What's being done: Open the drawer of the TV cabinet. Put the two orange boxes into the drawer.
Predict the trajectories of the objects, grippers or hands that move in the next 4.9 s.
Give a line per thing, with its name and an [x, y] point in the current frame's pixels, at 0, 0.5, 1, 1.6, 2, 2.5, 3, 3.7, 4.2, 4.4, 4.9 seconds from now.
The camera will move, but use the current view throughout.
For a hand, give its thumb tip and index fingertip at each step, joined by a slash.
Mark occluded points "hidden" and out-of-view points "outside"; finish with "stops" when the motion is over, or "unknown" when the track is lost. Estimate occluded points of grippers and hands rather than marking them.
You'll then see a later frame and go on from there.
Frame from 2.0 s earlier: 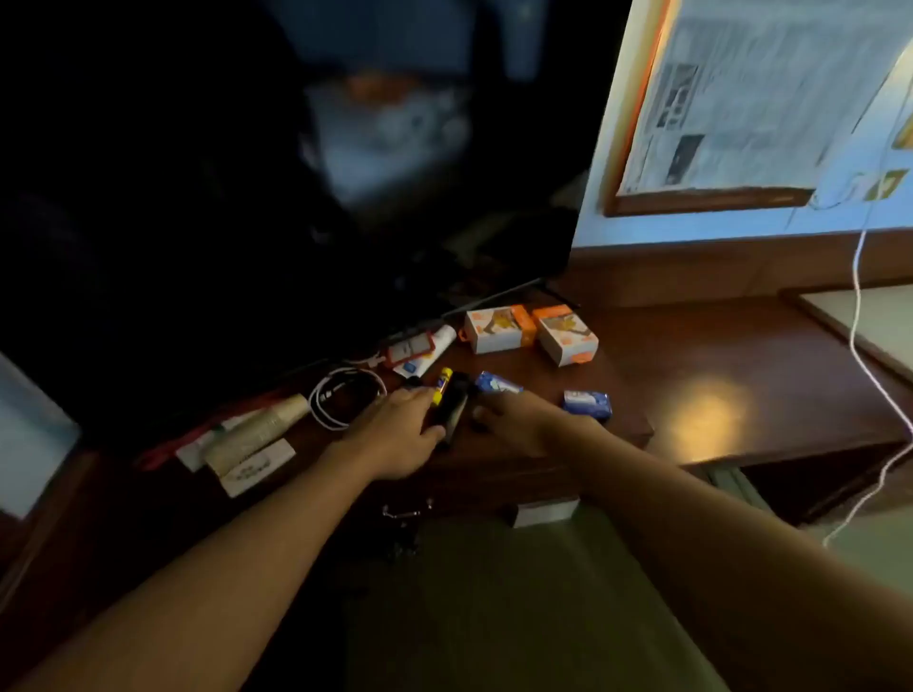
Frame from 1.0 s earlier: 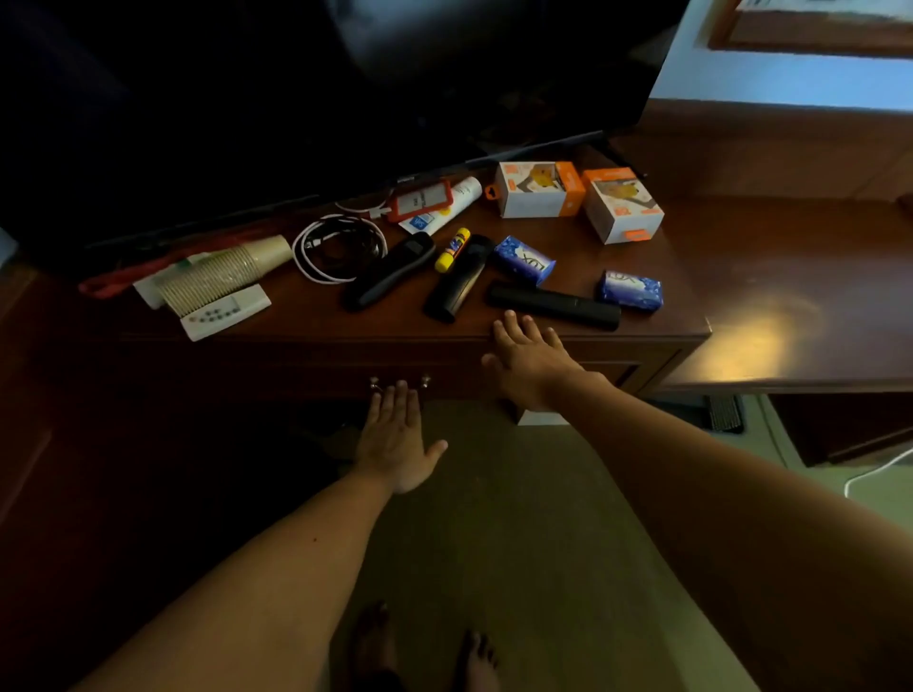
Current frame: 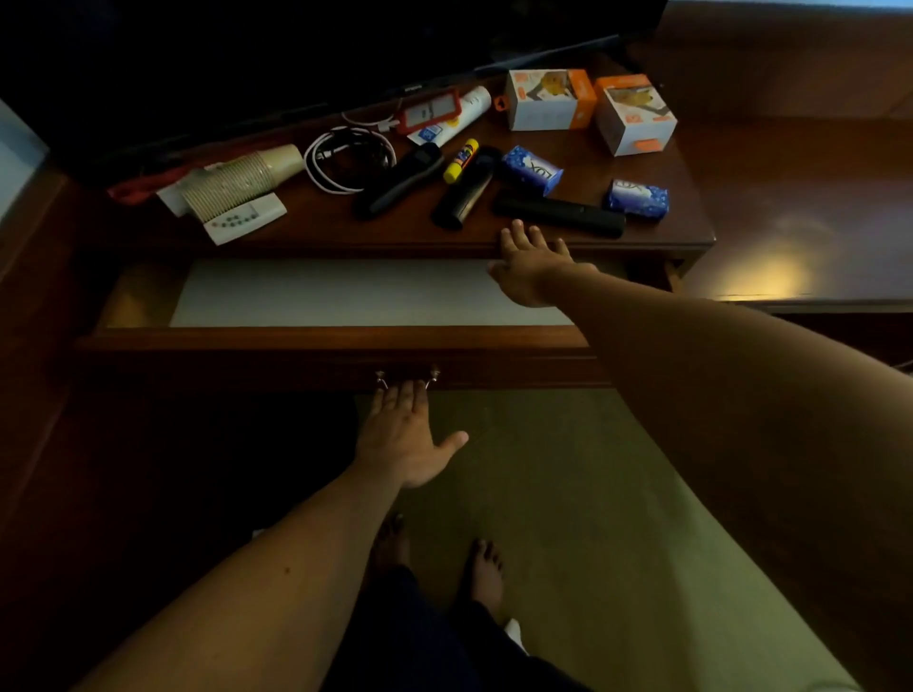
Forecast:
wooden drawer: [392, 314] [389, 327] [390, 339] [385, 347] [384, 352] [475, 396] stops
orange and white charger box: [549, 100] [549, 100] [549, 100] [549, 100] [549, 100] [549, 100] [549, 100] [549, 100] [551, 90] [544, 100] [561, 115]
orange and white charger box: [635, 114] [635, 114] [635, 114] [635, 114] [635, 114] [635, 114] [635, 114] [635, 114] [631, 94] [636, 103] [644, 135]
left hand: [466, 430]/[419, 378] [469, 474]/[420, 413] [470, 517]/[421, 449] [467, 540]/[415, 470] [465, 558]/[415, 482] [484, 541]/[456, 455] [515, 259]/[475, 190] [573, 141]/[544, 101] [601, 94]/[592, 58] [596, 128]/[590, 82] [601, 126]/[595, 109]
right hand: [492, 261]/[507, 227] [491, 265]/[507, 231] [493, 270]/[507, 236] [494, 267]/[509, 236] [495, 268]/[510, 238] [515, 268]/[523, 246] [575, 187]/[575, 176] [627, 127]/[635, 124] [617, 110]/[649, 91] [646, 123]/[659, 98] [668, 103]/[654, 106]

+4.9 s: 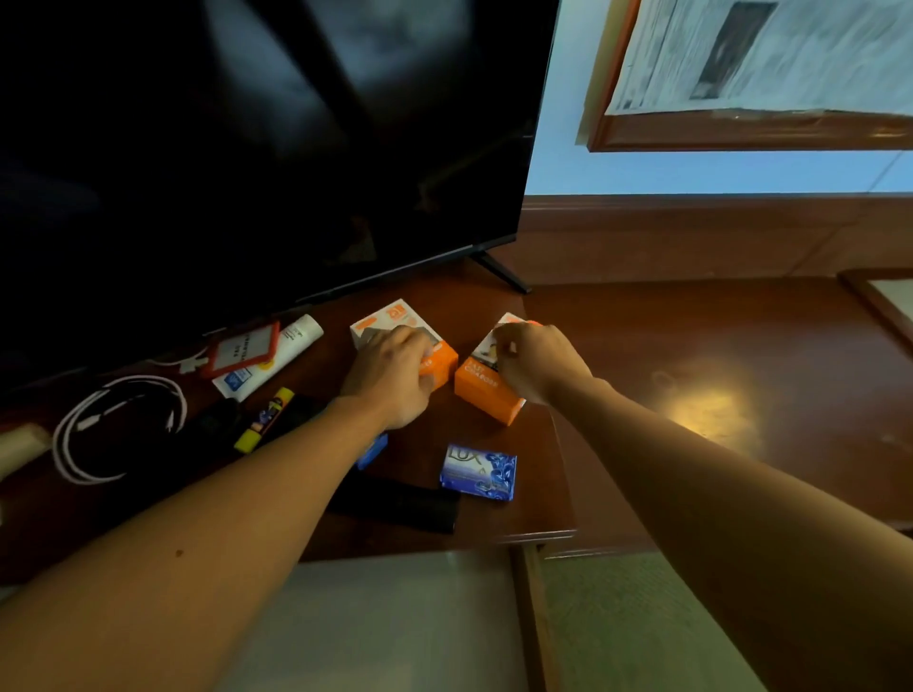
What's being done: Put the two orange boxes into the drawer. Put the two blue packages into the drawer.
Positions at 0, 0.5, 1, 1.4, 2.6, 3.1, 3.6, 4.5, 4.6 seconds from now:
orange and white charger box: [404, 342] [401, 347] [403, 342] [370, 435] outside outside outside outside outside
orange and white charger box: [495, 371] [493, 370] [504, 369] [503, 472] outside outside outside stops
blue Lux soap package: [372, 449] [372, 449] [372, 449] [372, 449] [372, 449] [372, 449] [372, 449] [333, 433] [373, 439]
left hand: [433, 376]/[427, 353] [442, 338]/[380, 312] [444, 347]/[391, 309] [419, 459]/[352, 389] outside/[364, 681] outside/[397, 657] outside/[411, 672] [381, 494]/[393, 459] [358, 466]/[383, 425]
right hand: [507, 349]/[497, 346] [462, 344]/[523, 314] [460, 355]/[515, 307] [443, 463]/[516, 389] outside/[475, 665] outside outside [467, 524]/[465, 477] [482, 507]/[473, 452]

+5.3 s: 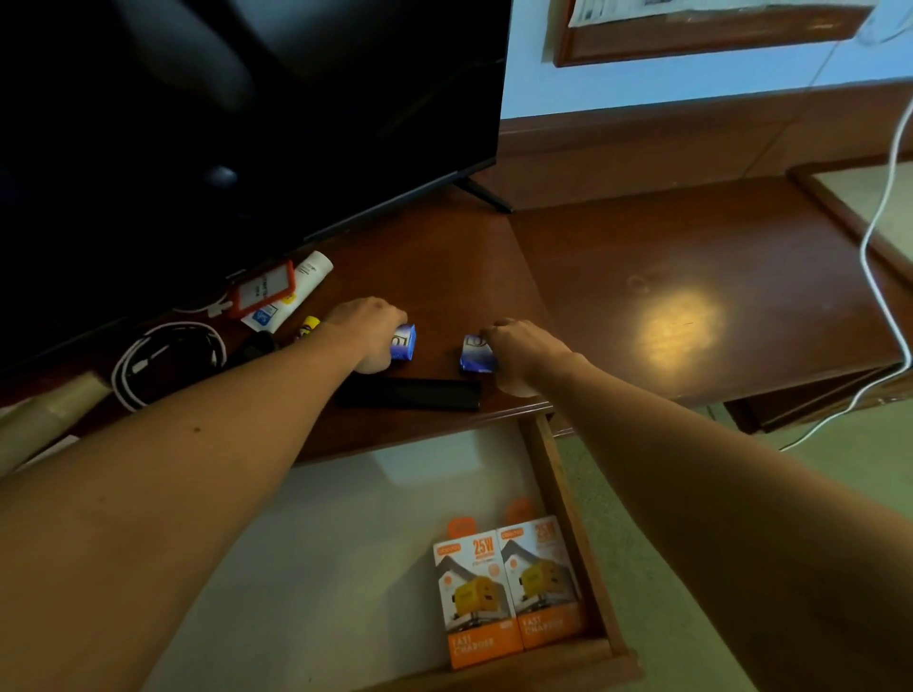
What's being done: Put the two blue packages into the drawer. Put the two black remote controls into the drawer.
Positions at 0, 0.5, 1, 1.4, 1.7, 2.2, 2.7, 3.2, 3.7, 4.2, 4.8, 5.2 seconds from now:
blue Lux soap package: [398, 342] [442, 389] [462, 493] [460, 485] [459, 487] [452, 493] [465, 493] [453, 499] stops
blue Lux soap package: [482, 354] [509, 398] [505, 485] [489, 480] [488, 483] [491, 489] [498, 490] stops
glossy black remote control: [307, 377] [307, 377] [307, 377] [307, 377] [307, 377] [307, 377] [307, 377] [307, 377] [311, 366] [313, 368] [327, 451] [340, 547]
long black remote control: [407, 392] [407, 392] [407, 392] [407, 392] [407, 392] [407, 392] [407, 392] [407, 392] [397, 397] [383, 395] [386, 502] [392, 598]
left hand: [385, 355]/[404, 321] [447, 415]/[441, 358] [463, 520]/[461, 471] [456, 511]/[452, 473] [452, 510]/[453, 474] [440, 495]/[438, 466] [452, 495]/[449, 467] [410, 478]/[404, 447] [324, 405]/[310, 384] [317, 395]/[297, 367] [342, 492]/[318, 464] [355, 587]/[329, 557]
right hand: [498, 374]/[485, 341] [527, 423]/[510, 383] [516, 512]/[504, 462] [507, 488]/[495, 461] [503, 479]/[498, 464] [499, 488]/[496, 474] [500, 487]/[499, 472] [450, 474]/[441, 457] [397, 418]/[393, 376] [390, 408]/[391, 375] [380, 493]/[403, 463] [386, 586]/[405, 551]

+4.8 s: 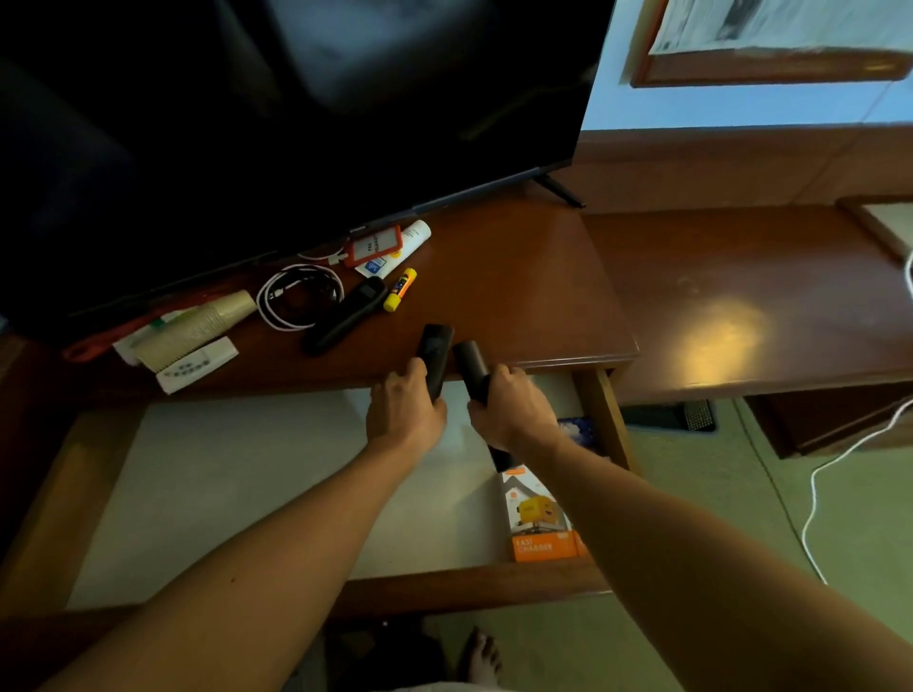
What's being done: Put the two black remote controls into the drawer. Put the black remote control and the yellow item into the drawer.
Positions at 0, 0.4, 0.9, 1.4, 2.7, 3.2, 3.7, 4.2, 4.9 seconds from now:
glossy black remote control: [428, 368] [427, 452] [414, 491] [414, 495] [461, 508] [445, 496] stops
long black remote control: [484, 399] [478, 482] [464, 499] [466, 504] [489, 503] [466, 488] stops
rounded black remote control: [345, 315] [345, 315] [345, 315] [345, 315] [345, 315] [345, 315] [349, 306] [351, 303] [386, 414]
yellow glue stick: [399, 290] [399, 290] [399, 290] [399, 290] [399, 290] [399, 290] [399, 290] [402, 281] [432, 430]
left hand: [441, 398]/[423, 374] [441, 481]/[420, 455] [431, 518]/[405, 484] [432, 500]/[419, 437] [472, 517]/[450, 442] [439, 466]/[419, 430] [355, 324]/[351, 301] [357, 322]/[353, 290] [400, 434]/[389, 396]
right hand: [473, 400]/[491, 383] [468, 481]/[483, 460] [457, 498]/[468, 479] [453, 464]/[453, 442] [482, 465]/[481, 450] [458, 437]/[457, 416] [395, 301]/[398, 301] [393, 282]/[406, 276] [417, 429]/[430, 399]

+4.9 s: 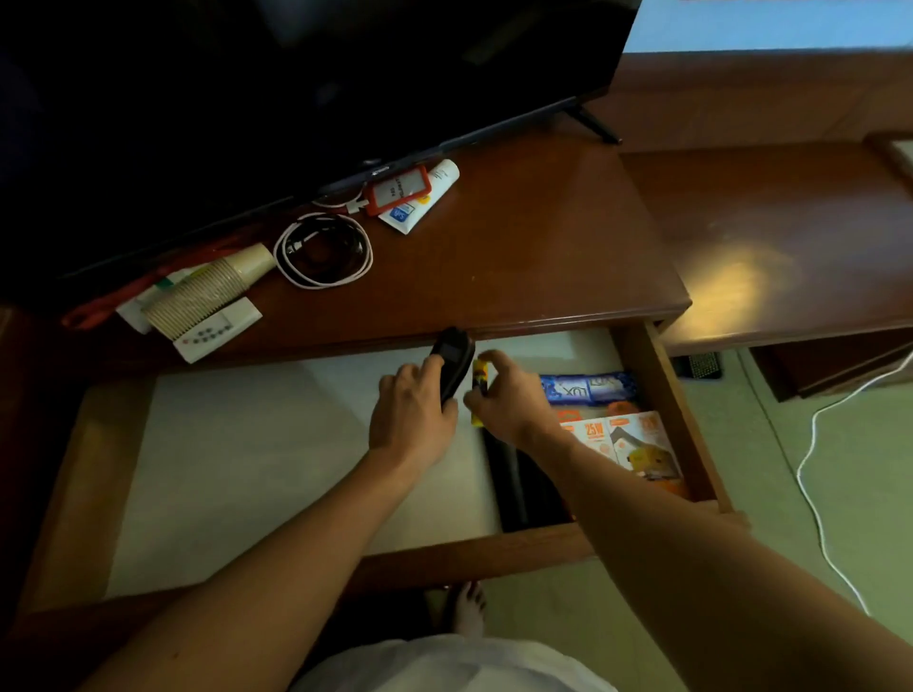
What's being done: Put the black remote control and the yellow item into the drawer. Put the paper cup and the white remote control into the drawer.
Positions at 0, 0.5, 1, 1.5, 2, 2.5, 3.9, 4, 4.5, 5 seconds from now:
rounded black remote control: [441, 378] [431, 454] [435, 469] [464, 477] [433, 490] stops
yellow glue stick: [479, 392] [477, 466] [488, 500] [491, 507] [491, 511] hidden hidden hidden hidden [479, 483]
stack of paper cups: [208, 291] [208, 291] [208, 291] [208, 291] [208, 291] [208, 291] [224, 288] [229, 299] [315, 385] [371, 469]
small white remote control: [217, 330] [217, 330] [217, 330] [217, 330] [217, 330] [228, 321] [278, 317] [285, 322] [374, 398] [419, 489]
left hand: [453, 398]/[437, 358] [446, 470]/[430, 434] [451, 460]/[438, 399] [461, 478]/[447, 408] [435, 458]/[413, 399] [219, 336]/[213, 307] [241, 307]/[213, 267] [248, 314]/[220, 282] [330, 398]/[299, 366] [385, 472]/[355, 455]
right hand: [469, 393]/[478, 359] [472, 475]/[474, 441] [481, 498]/[480, 468] [492, 479]/[483, 472] [463, 445]/[461, 442] [283, 353]/[276, 341] [250, 337]/[274, 291] [259, 343]/[286, 292] [350, 422]/[376, 355] [399, 495]/[419, 447]

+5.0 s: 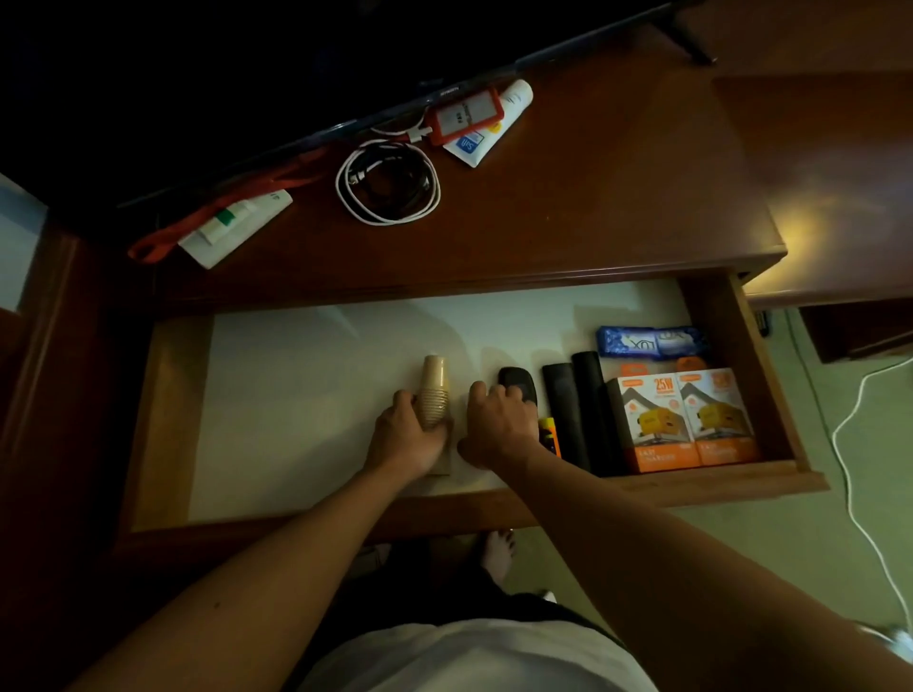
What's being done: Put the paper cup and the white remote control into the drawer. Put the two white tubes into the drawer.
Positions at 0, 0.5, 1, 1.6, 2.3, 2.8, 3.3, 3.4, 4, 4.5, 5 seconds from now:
stack of paper cups: [434, 414] [448, 426] [466, 430] [467, 434] stops
small white remote control: [482, 435] [499, 459] stops
small white and green tube with key card sleeve: [234, 227] [234, 227] [234, 227] [234, 227] [234, 227] [238, 213] [239, 215] [238, 215] [248, 221] [301, 214] [307, 210]
white tube with blue and yellow label: [491, 124] [491, 124] [491, 124] [491, 124] [491, 124] [491, 124] [491, 124] [491, 124] [491, 124] [491, 124] [481, 151]
left hand: [452, 417]/[419, 400] [465, 416]/[434, 405] [482, 422]/[452, 417] [466, 397]/[442, 411] [264, 253]/[250, 223] [263, 249]/[236, 204] [262, 250]/[235, 209] [261, 250]/[234, 215] [267, 241]/[231, 215] [326, 234]/[285, 210] [332, 232]/[290, 204]
right hand: [464, 441]/[482, 394] [482, 442]/[488, 411] [502, 437]/[498, 409] [492, 406]/[487, 380] [358, 286]/[354, 273] [369, 243]/[372, 223] [382, 249]/[387, 225] [380, 249]/[387, 225] [386, 241]/[389, 216] [423, 188]/[437, 163] [448, 190]/[465, 181]

